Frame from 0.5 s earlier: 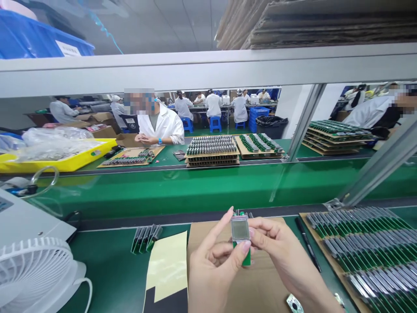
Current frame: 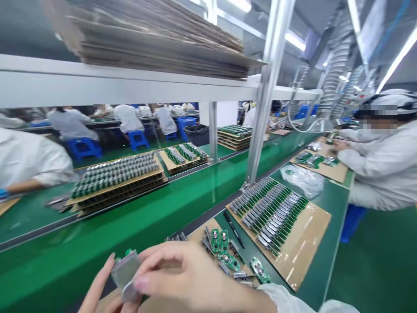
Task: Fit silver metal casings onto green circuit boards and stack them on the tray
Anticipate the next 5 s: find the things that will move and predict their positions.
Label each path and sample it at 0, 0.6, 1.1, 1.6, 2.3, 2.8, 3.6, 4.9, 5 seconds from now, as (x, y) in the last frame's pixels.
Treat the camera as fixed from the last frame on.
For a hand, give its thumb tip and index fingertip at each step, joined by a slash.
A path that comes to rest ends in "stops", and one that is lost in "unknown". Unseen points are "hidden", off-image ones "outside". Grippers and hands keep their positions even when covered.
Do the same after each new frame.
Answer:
silver coin cell battery: (130, 291) hidden hidden hidden hidden hidden (287, 268) (134, 271) (126, 282)
green circuit board with silver display: (126, 273) (281, 260) (289, 265) (296, 262) (288, 267) (288, 266) (295, 279) hidden hidden
green circuit board with silver display: hidden (170, 251) (166, 247) (159, 254) (163, 260) (160, 261) (148, 267) outside outside
right hand: (133, 279)/(125, 282) (273, 260)/(273, 272) (290, 266)/(286, 277) (294, 254)/(292, 262) (288, 268)/(288, 277) (284, 267)/(283, 274) (291, 282)/(285, 283) (141, 279)/(132, 282) (133, 291)/(120, 295)

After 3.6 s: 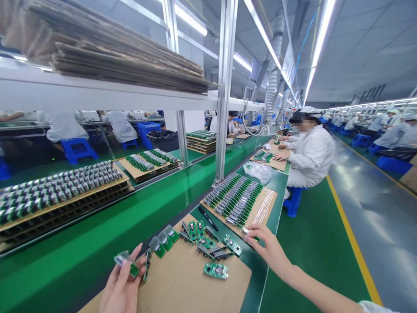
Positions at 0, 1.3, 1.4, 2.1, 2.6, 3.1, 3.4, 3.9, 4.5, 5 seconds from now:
silver coin cell battery: (246, 230) (125, 243) (118, 253) (115, 255) (116, 255) hidden hidden hidden hidden hidden
green circuit board with silver display: (127, 263) (98, 276) (94, 278) (102, 274) (109, 276) (113, 271) (112, 271) (116, 272) (207, 219) (251, 227)
right hand: (247, 236)/(246, 241) (133, 247)/(124, 251) (126, 257)/(115, 261) (122, 260)/(112, 266) (125, 257)/(114, 264) (117, 258)/(98, 265) (114, 259)/(96, 268) (113, 258)/(101, 271) (210, 218)/(209, 222) (252, 226)/(254, 233)

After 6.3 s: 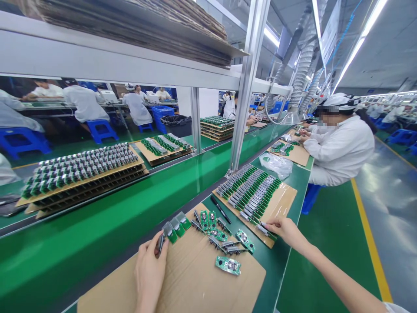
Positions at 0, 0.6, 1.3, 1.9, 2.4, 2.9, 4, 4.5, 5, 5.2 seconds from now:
silver coin cell battery: hidden (235, 203) (144, 236) (128, 250) hidden hidden (181, 263) hidden hidden hidden
green circuit board with silver display: (160, 243) (146, 241) (141, 247) (119, 268) (122, 269) (114, 280) (181, 256) (273, 210) (270, 222) (270, 225)
left hand: (165, 238)/(162, 233) (141, 238)/(144, 232) (139, 244)/(141, 234) (110, 275)/(119, 239) (123, 265)/(114, 239) (122, 276)/(100, 254) (185, 260)/(178, 232) (194, 248)/(193, 259) (193, 243)/(191, 252) (193, 244)/(191, 252)
right hand: (264, 226)/(264, 230) (233, 205)/(229, 199) (139, 236)/(143, 235) (132, 256)/(125, 258) (132, 254)/(119, 263) (119, 266)/(98, 275) (183, 257)/(181, 269) (270, 208)/(271, 213) (268, 219)/(272, 226) (267, 220)/(270, 227)

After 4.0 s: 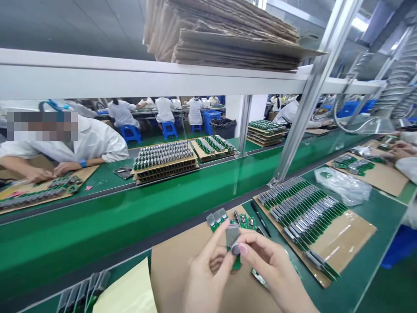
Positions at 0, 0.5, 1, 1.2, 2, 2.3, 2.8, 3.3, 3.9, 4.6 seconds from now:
silver coin cell battery: (236, 249) hidden hidden hidden hidden hidden hidden (259, 222) (216, 219) (200, 232)
green circuit board with silver display: (233, 243) (336, 237) (327, 250) (327, 252) (329, 251) (332, 254) (330, 255) hidden hidden hidden
green circuit board with silver display: (213, 223) (213, 223) (213, 223) (213, 223) (209, 215) (207, 220) (207, 220) (227, 224) (200, 230) (195, 243)
left hand: (238, 248)/(227, 221) (235, 242)/(232, 251) (234, 237)/(230, 244) (235, 237)/(230, 244) (211, 221)/(209, 219) (205, 221)/(203, 222) (206, 222)/(202, 223) (225, 228)/(228, 226) (203, 235)/(201, 217) (190, 243)/(193, 217)
right hand: (239, 244)/(234, 254) (332, 232)/(331, 239) (325, 245)/(330, 255) (325, 246)/(326, 255) (329, 242)/(327, 251) (330, 246)/(326, 252) (330, 248)/(329, 254) (266, 218)/(257, 218) (219, 215)/(214, 223) (208, 237)/(197, 237)

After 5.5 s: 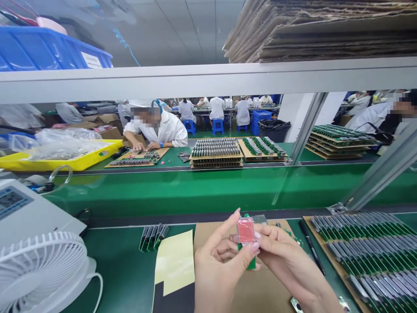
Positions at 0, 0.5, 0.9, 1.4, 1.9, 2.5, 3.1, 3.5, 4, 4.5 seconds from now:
silver coin cell battery: hidden hidden (296, 254) hidden hidden (320, 284) (306, 281) (296, 280) (284, 277) hidden
green circuit board with silver display: (247, 238) (248, 237) (293, 248) outside outside hidden hidden hidden hidden hidden
green circuit board with silver display: (258, 220) (258, 220) (258, 220) (255, 215) (253, 238) (269, 306) (256, 301) (262, 301) (259, 288) outside
left hand: (260, 241)/(238, 212) (256, 239)/(234, 211) (280, 247)/(271, 221) (271, 225)/(257, 202) (251, 242)/(264, 227) outside/(261, 267) outside/(250, 265) outside/(257, 267) outside/(258, 259) (272, 226)/(267, 212)
right hand: (254, 234)/(242, 238) (255, 231)/(243, 234) (307, 254)/(292, 255) outside outside (336, 293)/(325, 287) (273, 312)/(261, 302) (268, 299)/(254, 289) (284, 286)/(274, 282) outside/(409, 305)

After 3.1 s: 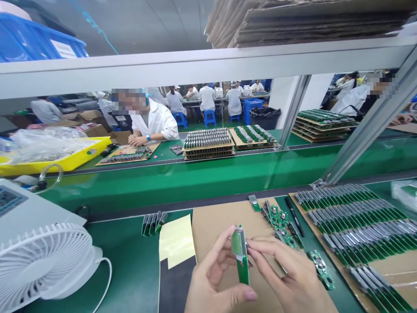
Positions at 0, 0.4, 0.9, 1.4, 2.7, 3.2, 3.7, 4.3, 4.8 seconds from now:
silver coin cell battery: (280, 236) (272, 236) (263, 235) hidden (388, 270) (248, 271) (232, 277) hidden hidden
green circuit board with silver display: (240, 254) (244, 255) (245, 246) (373, 249) (391, 280) hidden hidden hidden hidden
green circuit board with silver display: (255, 203) (255, 203) (255, 203) (255, 199) (235, 258) (242, 286) (240, 288) (237, 284) (246, 276)
left hand: (257, 295)/(234, 227) (256, 284)/(239, 228) (258, 268)/(242, 224) (259, 202)/(255, 192) (230, 256)/(235, 247) (229, 283)/(237, 268) (227, 285)/(233, 260) (237, 290)/(226, 261) (247, 281)/(238, 252)
right hand: (251, 256)/(242, 250) (247, 248)/(239, 245) (262, 240)/(255, 240) (373, 249)/(361, 248) (395, 270)/(395, 274) (256, 276)/(249, 273) (241, 287)/(232, 284) (243, 293)/(231, 277) (247, 278)/(237, 267)

